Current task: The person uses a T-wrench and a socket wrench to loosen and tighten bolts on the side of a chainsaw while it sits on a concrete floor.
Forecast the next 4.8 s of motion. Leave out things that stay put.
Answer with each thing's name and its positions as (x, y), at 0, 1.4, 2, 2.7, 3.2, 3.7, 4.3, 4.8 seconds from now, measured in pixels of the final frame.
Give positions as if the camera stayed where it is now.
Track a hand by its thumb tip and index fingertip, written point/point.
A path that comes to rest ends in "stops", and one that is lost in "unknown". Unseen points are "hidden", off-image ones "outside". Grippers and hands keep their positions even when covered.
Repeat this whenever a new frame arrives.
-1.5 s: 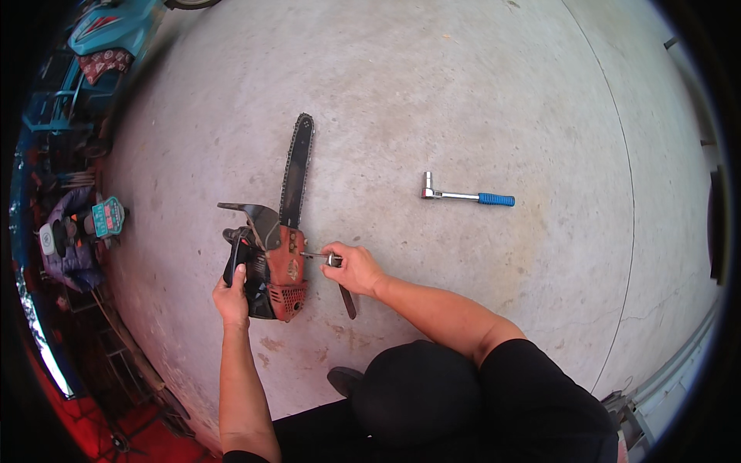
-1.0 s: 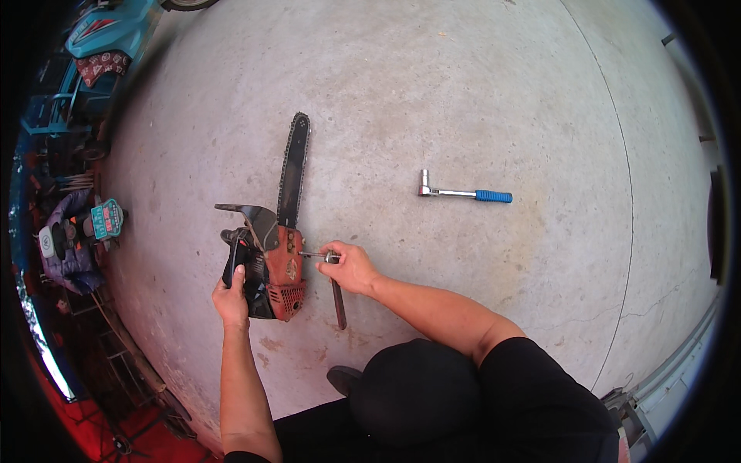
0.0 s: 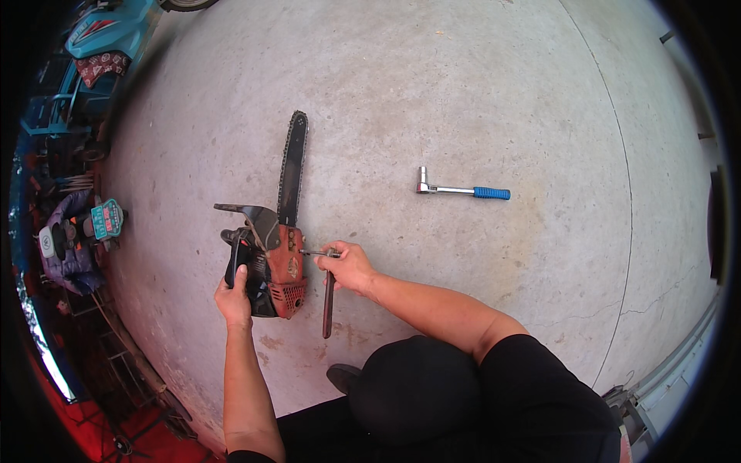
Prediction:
orange and black chainsaw: (274, 244) (288, 244) (291, 248) (287, 249) (286, 248) (281, 247) stops
T-wrench with brown handle: (329, 291) (390, 282) (390, 282) (390, 282) (390, 282) (406, 291) (411, 280) (411, 280)
socket wrench with blue grip: (459, 190) (459, 190) (459, 190) (459, 190) (459, 190) (459, 190) (396, 211) (343, 255)
left hand: (241, 265)/(244, 271) (280, 284)/(268, 288) (284, 286)/(270, 288) (282, 287)/(268, 289) (276, 286)/(264, 287) (270, 281)/(264, 282) (275, 284)/(270, 284) (283, 283)/(275, 283)
right hand: (316, 259)/(320, 253) (318, 190)/(318, 185) (298, 182)/(302, 179) (299, 182)/(299, 179) (397, 248)/(403, 227) (419, 269)/(426, 250) (395, 219)/(394, 214) (325, 236)/(329, 242)

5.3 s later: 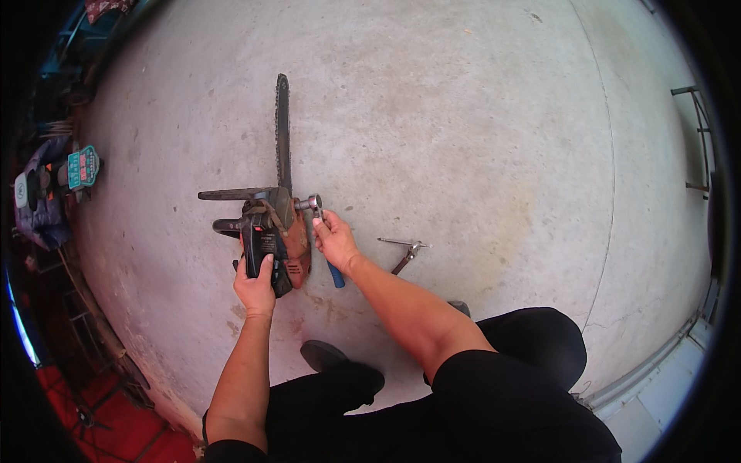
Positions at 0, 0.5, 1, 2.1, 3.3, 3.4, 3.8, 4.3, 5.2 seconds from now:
socket wrench with blue grip: (326, 238) (326, 237) (325, 236) (327, 234) (311, 243) (311, 243) (320, 239) (315, 241) (321, 237)
right hand: (312, 220)/(312, 217) (315, 214)/(307, 216) (314, 215)/(314, 213) (312, 209)/(317, 197) (305, 207)/(302, 215) (308, 207)/(302, 216) (308, 219)/(314, 201) (306, 205)/(304, 213) (310, 210)/(315, 200)

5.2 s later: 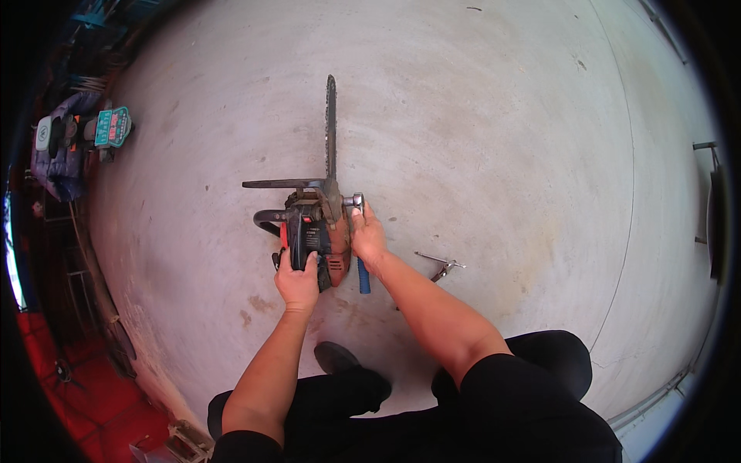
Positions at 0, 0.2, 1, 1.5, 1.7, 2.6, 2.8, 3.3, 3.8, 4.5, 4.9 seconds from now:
orange and black chainsaw: (317, 213) (323, 211) (333, 210) (329, 211) (320, 214) stops
socket wrench with blue grip: (361, 241) (367, 241) (387, 244) (378, 243) (371, 244) (354, 242) (357, 246) (355, 242) (356, 243) stops
left hand: (313, 253)/(298, 247) (321, 253)/(302, 246) (334, 255)/(316, 244) (328, 256)/(309, 245) (320, 255)/(302, 247) (305, 250)/(296, 245) (306, 250)/(297, 245) (307, 250)/(298, 245) (307, 249)/(298, 246) (309, 252)/(299, 248) (313, 255)/(298, 249)
right hand: (353, 213)/(358, 204) (364, 214)/(367, 205) (380, 208)/(370, 231) (369, 207)/(362, 227) (363, 216)/(366, 217) (354, 230)/(362, 217) (353, 237)/(366, 213) (350, 242)/(367, 210) (352, 242)/(368, 209) (348, 232)/(361, 215) (356, 229)/(356, 217)

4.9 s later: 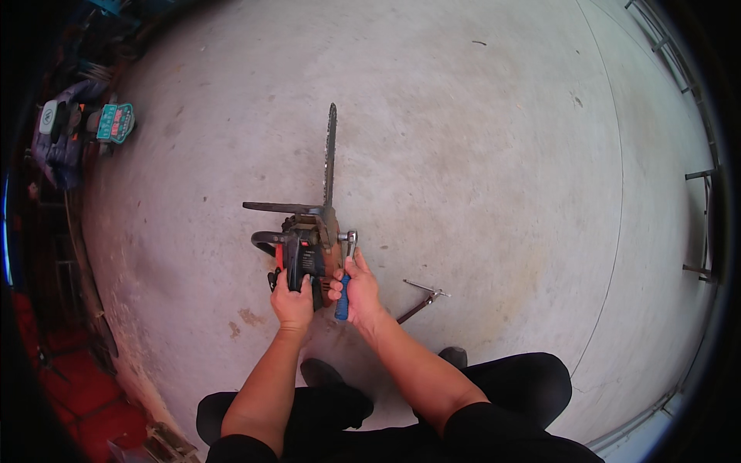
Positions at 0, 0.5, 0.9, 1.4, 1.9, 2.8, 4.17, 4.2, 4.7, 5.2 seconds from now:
socket wrench with blue grip: (347, 272) (341, 269) (356, 265) (356, 272) (358, 273) (356, 262) stops
right hand: (349, 255)/(350, 243) (343, 258)/(349, 249) (350, 267)/(361, 247) (356, 269)/(351, 262) (358, 275)/(348, 282) (355, 261)/(353, 269) (352, 268)/(357, 253) (354, 269)/(358, 254) (359, 262)/(354, 251) (364, 266)/(359, 257)

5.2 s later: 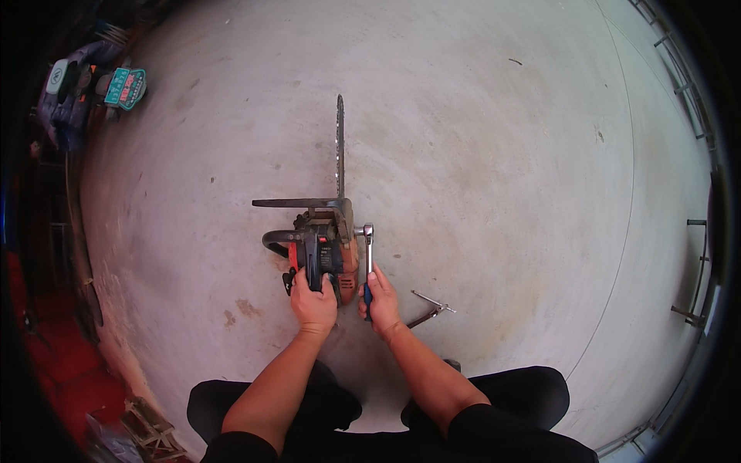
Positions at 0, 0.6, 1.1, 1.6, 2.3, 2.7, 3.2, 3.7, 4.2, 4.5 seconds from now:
socket wrench with blue grip: (368, 269) (381, 270) (384, 267) (380, 266) (370, 259) (366, 253) (363, 251) (354, 254) (365, 254) (367, 253)
left hand: (326, 277)/(305, 267) (335, 277)/(317, 266) (340, 276)/(322, 265) (338, 274)/(320, 262) (319, 267)/(303, 256) (315, 266)/(306, 258) (313, 269)/(305, 261) (316, 270)/(303, 260) (323, 274)/(308, 263) (327, 273)/(310, 264)
right hand: (373, 273)/(368, 262) (380, 270)/(375, 268) (382, 265)/(376, 269) (381, 264)/(369, 271) (372, 259)/(365, 270) (370, 255)/(363, 267) (363, 254)/(359, 263) (354, 250)/(351, 264) (369, 261)/(365, 262) (369, 258)/(366, 263)

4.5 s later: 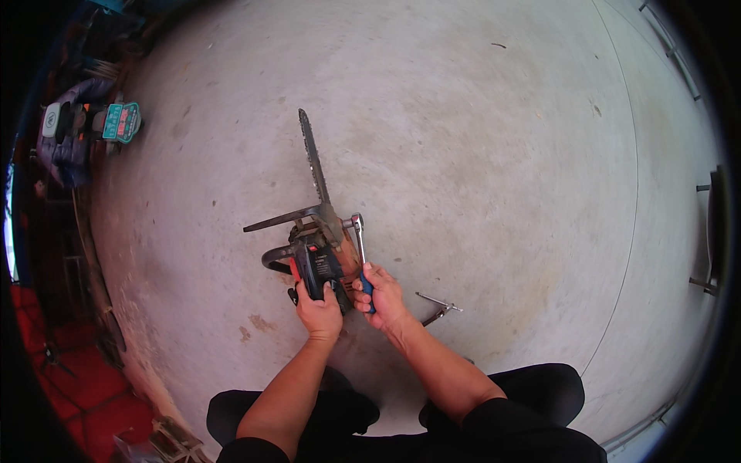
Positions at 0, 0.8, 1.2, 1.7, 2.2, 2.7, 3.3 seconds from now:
socket wrench with blue grip: (364, 259) (364, 257) (364, 261) (442, 197) (483, 331) (448, 326) (440, 313)
left hand: (327, 283)/(309, 275) (329, 283)/(308, 274) (326, 280)/(310, 272) (327, 273)/(308, 265) (328, 277)/(309, 266) (329, 288)/(304, 271) (308, 340)/(299, 306)
right hand: (366, 264)/(364, 269) (367, 258)/(365, 269) (365, 260)/(364, 270) (446, 216)/(448, 217) (474, 334)/(476, 338) (433, 323)/(436, 333) (427, 317)/(437, 324)

